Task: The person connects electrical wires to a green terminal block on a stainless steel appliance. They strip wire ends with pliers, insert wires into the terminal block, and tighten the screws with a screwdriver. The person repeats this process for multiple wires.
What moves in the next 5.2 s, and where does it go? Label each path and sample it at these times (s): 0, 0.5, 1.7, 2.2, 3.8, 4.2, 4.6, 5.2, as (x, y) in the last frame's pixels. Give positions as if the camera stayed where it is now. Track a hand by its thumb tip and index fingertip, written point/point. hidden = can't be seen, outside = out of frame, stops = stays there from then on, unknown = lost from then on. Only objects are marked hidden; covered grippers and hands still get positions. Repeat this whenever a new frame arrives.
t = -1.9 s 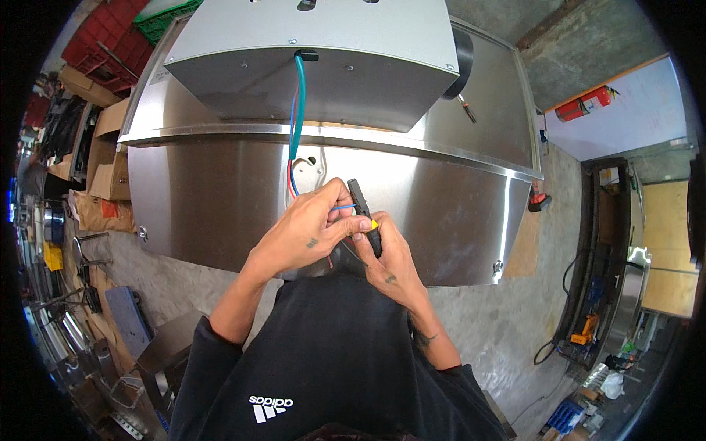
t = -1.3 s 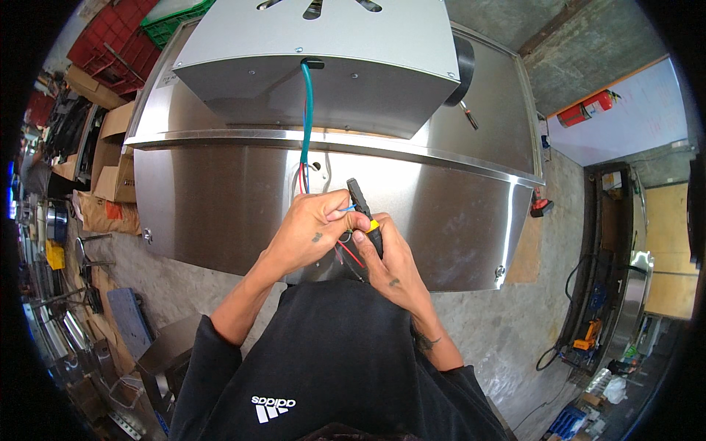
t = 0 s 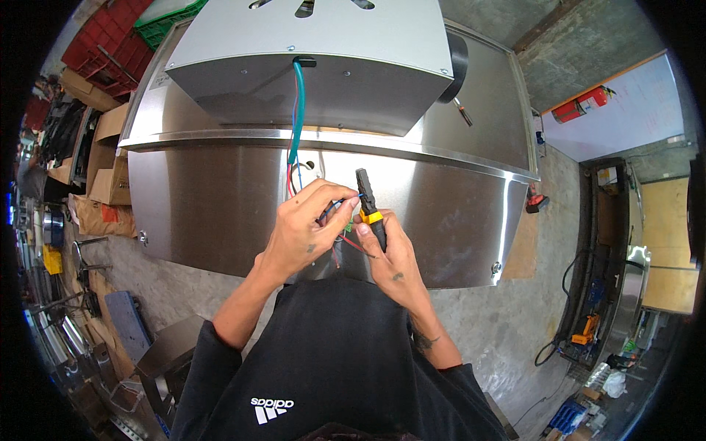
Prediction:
yellow-handled wire stripping pliers: (371, 211) (367, 212) (363, 213) (362, 215) (484, 153) stops
teal-sleeved bundle of coloured wires: (291, 163) (290, 164) (298, 164) (302, 163) (302, 170) (305, 168) (310, 165) (319, 164)
left hand: (353, 207)/(352, 195) (352, 206)/(352, 198) (348, 204)/(348, 198) (361, 216)/(341, 214) (303, 182)/(319, 199) (295, 185)/(311, 202) (305, 178)/(321, 195) (327, 183)/(346, 199)
right hand: (361, 227)/(365, 220) (356, 227)/(364, 224) (352, 225)/(359, 219) (351, 232)/(366, 224) (371, 257)/(367, 242) (371, 242)/(369, 235) (369, 271)/(375, 262) (364, 275)/(370, 264)

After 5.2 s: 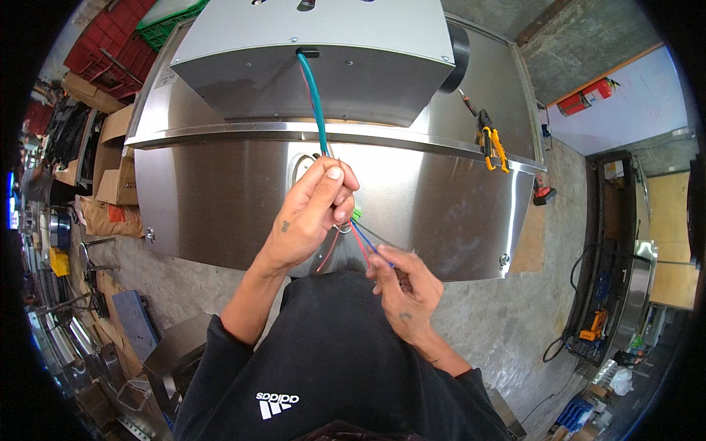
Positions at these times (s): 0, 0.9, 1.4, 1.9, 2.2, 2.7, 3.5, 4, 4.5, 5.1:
teal-sleeved bundle of coloured wires: (324, 153) (317, 154) (318, 154) (319, 153) (321, 153) (320, 153) (315, 155) (316, 153) (314, 154) (356, 152)
left hand: (333, 171)/(352, 186) (362, 205)/(367, 195) (365, 208)/(369, 197) (364, 206)/(366, 207) (360, 215)/(364, 217) (361, 217)/(364, 218) (361, 215)/(363, 209) (365, 215)/(364, 209) (357, 216)/(362, 213) (391, 229)/(395, 225)
right hand: (371, 264)/(377, 253) (370, 216)/(377, 208) (368, 217)/(377, 209) (430, 226)/(433, 209) (379, 217)/(369, 198) (377, 224)/(368, 210) (372, 218)/(375, 207) (373, 216)/(379, 208) (382, 214)/(379, 194) (408, 221)/(393, 214)

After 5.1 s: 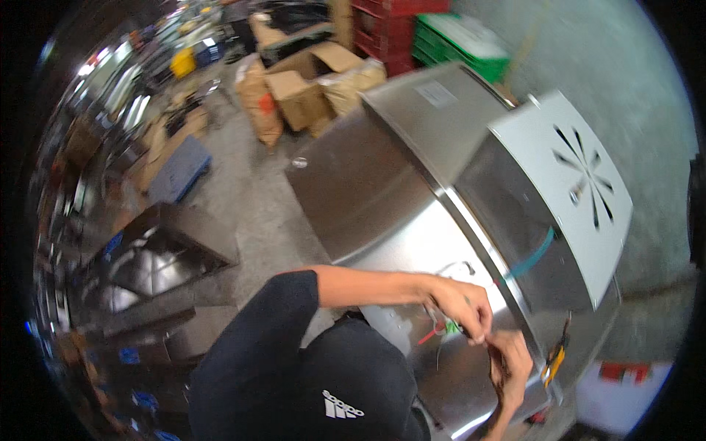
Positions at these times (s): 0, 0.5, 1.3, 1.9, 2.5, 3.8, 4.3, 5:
teal-sleeved bundle of coloured wires: (506, 278) (499, 286) (504, 283) (509, 252) (492, 251) stops
left hand: (476, 343)/(477, 341) (476, 343)/(474, 339) (475, 343)/(473, 336) (468, 320)/(473, 311) (460, 317)/(462, 306) (456, 317)/(456, 308) (453, 317)/(460, 308) (456, 319)/(463, 313)
right hand: (487, 348)/(489, 337) (485, 345)/(489, 342) (497, 334)/(491, 335) (479, 322)/(481, 321) (462, 321)/(474, 313) (463, 333)/(468, 320) (478, 310)/(463, 319) (468, 320)/(455, 330)

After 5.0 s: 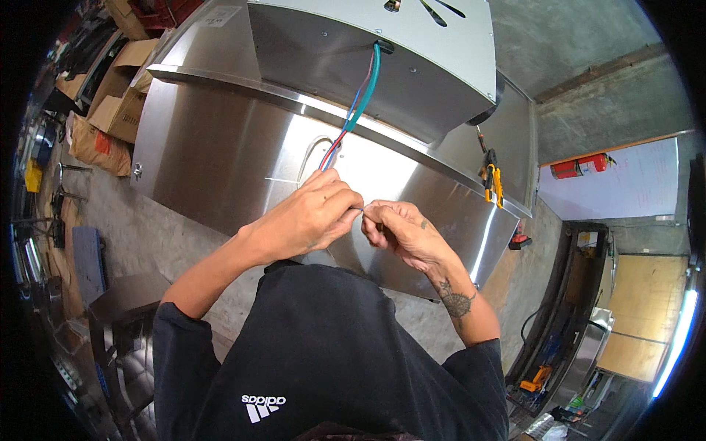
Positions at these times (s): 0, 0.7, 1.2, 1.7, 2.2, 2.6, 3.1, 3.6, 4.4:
left hand: (354, 216)/(357, 205) (349, 214)/(356, 199) (341, 196)/(351, 183) (328, 186)/(335, 173) (334, 210)/(343, 193) (333, 209)/(340, 193) (323, 207)/(339, 192) (322, 208)/(337, 193) (333, 210)/(340, 197)
right hand: (369, 210)/(365, 227) (363, 212)/(368, 204) (387, 184)/(377, 204) (342, 207)/(359, 206) (348, 213)/(363, 197) (348, 214)/(361, 196) (346, 216)/(356, 197) (346, 219)/(355, 198) (351, 221)/(358, 202)

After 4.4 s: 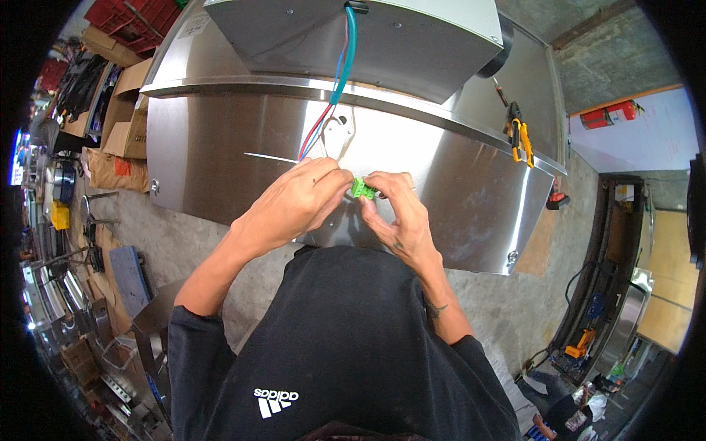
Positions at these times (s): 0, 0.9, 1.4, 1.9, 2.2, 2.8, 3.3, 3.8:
green terminal block: (363, 190) (367, 185) (388, 195) (399, 183) stops
teal-sleeved bundle of coloured wires: (332, 105) (336, 105) (374, 102) (378, 124) stops
left hand: (341, 194)/(346, 178) (347, 192)/(349, 177) (368, 204)/(370, 192) (389, 182)/(379, 182) stops
right hand: (365, 201)/(367, 181) (364, 200)/(371, 177) (395, 202)/(399, 184) (406, 185)/(408, 169) (407, 185)/(410, 169) (406, 188)/(407, 169) stops

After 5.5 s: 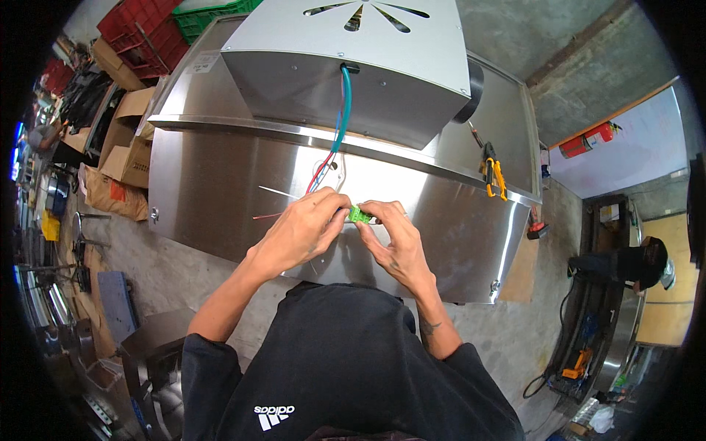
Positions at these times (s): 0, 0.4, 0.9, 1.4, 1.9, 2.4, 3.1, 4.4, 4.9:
small screwdriver: (477, 136) (477, 136) (477, 136) (477, 136) (476, 127) (485, 146) (370, 210) stops
right hand: (359, 228)/(363, 207) (360, 222)/(362, 202) (360, 222)/(362, 203) (360, 225)/(361, 205) (479, 129)/(484, 129) (476, 156)/(479, 149) (373, 222)/(375, 206) (371, 220)/(375, 208) (369, 219)/(383, 218)

